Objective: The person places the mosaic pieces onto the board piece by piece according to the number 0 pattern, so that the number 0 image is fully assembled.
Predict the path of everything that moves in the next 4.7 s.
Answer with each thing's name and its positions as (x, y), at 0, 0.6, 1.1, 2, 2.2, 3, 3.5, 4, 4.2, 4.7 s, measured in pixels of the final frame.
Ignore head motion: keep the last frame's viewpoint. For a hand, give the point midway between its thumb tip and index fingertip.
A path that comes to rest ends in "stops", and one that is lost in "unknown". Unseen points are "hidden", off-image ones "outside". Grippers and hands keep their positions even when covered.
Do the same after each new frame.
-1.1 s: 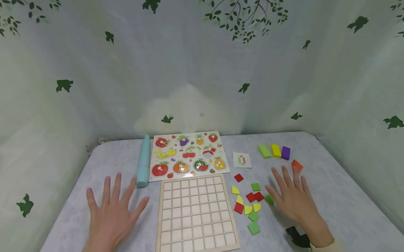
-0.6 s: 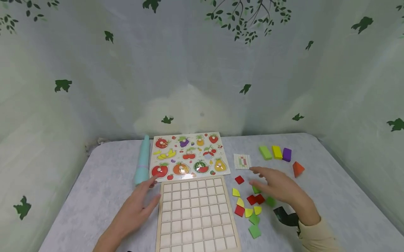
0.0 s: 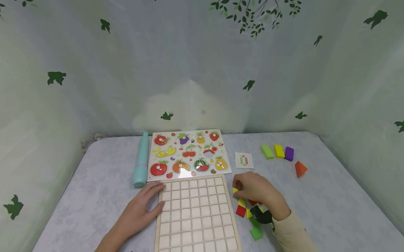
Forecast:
yellow quarter-circle mosaic piece: (235, 191) (234, 189) (228, 187) (191, 190) (187, 193) stops
left hand: (160, 195) (165, 201) (166, 205) stops
right hand: (228, 194) (227, 191) (221, 188) (184, 192) (181, 194) (190, 190) (215, 179) (231, 178) (233, 179) (226, 179)

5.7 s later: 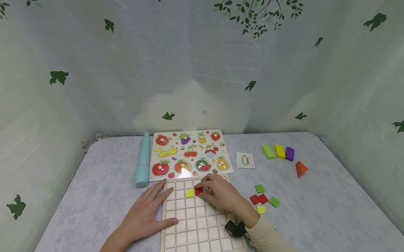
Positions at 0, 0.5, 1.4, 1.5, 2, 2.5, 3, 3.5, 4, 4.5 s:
yellow quarter-circle mosaic piece: (243, 202) (243, 202) (243, 202) (243, 199) (239, 192) (234, 190) (213, 189) (206, 191) stops
right hand: (191, 192) (194, 190) (230, 198) (231, 198) (231, 193) (225, 191) (205, 190) (198, 191) (208, 190) (227, 196)

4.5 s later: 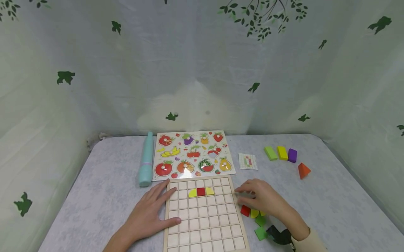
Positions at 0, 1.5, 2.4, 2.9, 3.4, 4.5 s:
red square mosaic piece: (246, 211) (222, 199) (211, 200) stops
red square mosaic piece: hidden hidden (257, 198) (257, 199) (257, 199) (246, 197)
right hand: (230, 197) (216, 200) (205, 202) (224, 197) (243, 197) (237, 198)

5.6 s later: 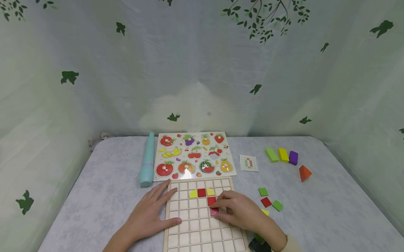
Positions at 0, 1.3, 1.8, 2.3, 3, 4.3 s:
red square mosaic piece: (266, 202) hidden (265, 202) (265, 202) (242, 202) (215, 222)
right hand: (207, 213) (239, 200) (256, 200) (257, 203) (233, 204) (214, 219)

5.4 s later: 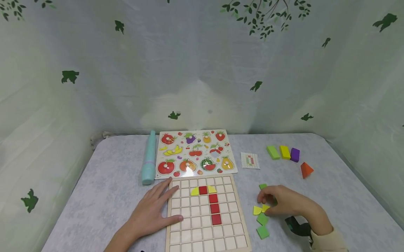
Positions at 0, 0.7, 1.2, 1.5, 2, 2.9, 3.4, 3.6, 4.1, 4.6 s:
yellow quarter-circle mosaic piece: (265, 208) (254, 200) (234, 215) (223, 224) (218, 231) stops
green square mosaic piece: (263, 186) (263, 186) (263, 186) (263, 186) (263, 186) (263, 186) (263, 186) (265, 187) (261, 189) (243, 195)
right hand: (255, 209) (245, 201) (225, 216) (215, 226) (209, 233) (237, 203) (253, 191) (255, 189) (253, 190) (235, 197)

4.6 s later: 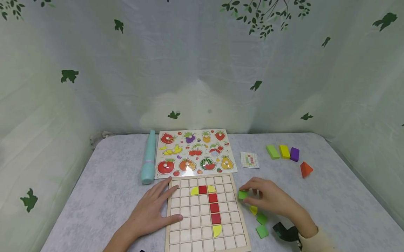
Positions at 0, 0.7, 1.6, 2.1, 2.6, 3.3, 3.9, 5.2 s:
green square mosaic piece: (242, 195) (212, 224) (207, 232) stops
yellow quarter-circle mosaic piece: (254, 210) (254, 210) (254, 210) (254, 210) (253, 208) (249, 201) (246, 201) (196, 233)
right hand: (235, 197) (205, 226) (202, 232) (228, 207) (241, 207) (242, 196) (237, 203) (186, 234)

